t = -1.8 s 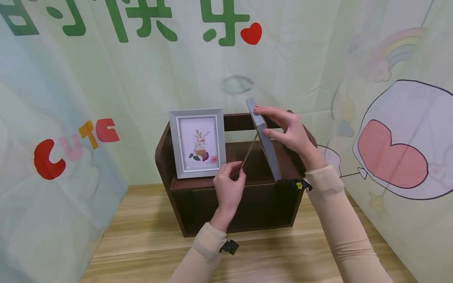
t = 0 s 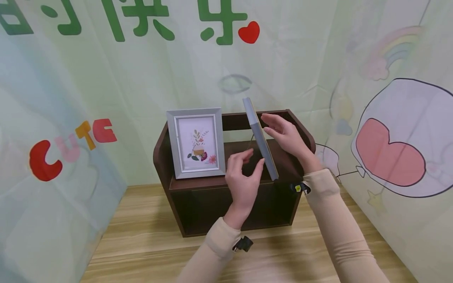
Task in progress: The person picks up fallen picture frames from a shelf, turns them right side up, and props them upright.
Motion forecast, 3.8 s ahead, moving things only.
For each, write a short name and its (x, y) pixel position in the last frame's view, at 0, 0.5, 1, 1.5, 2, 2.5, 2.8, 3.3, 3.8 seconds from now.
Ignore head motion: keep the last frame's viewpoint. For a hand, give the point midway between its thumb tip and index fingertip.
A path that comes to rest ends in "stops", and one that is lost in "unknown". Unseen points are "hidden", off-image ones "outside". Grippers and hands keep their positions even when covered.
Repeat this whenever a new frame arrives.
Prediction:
gold picture frame with green leaf print: (261, 139) (260, 138) (259, 138) (253, 137) (251, 135) (254, 135) (257, 135) (261, 136) (263, 135)
left hand: (250, 155) (258, 153) (256, 152) (243, 151) (234, 146) (230, 146) (231, 146) (231, 144) (231, 142)
right hand: (255, 123) (252, 128) (252, 129) (253, 129) (257, 130) (263, 132) (268, 135) (274, 139) (275, 140)

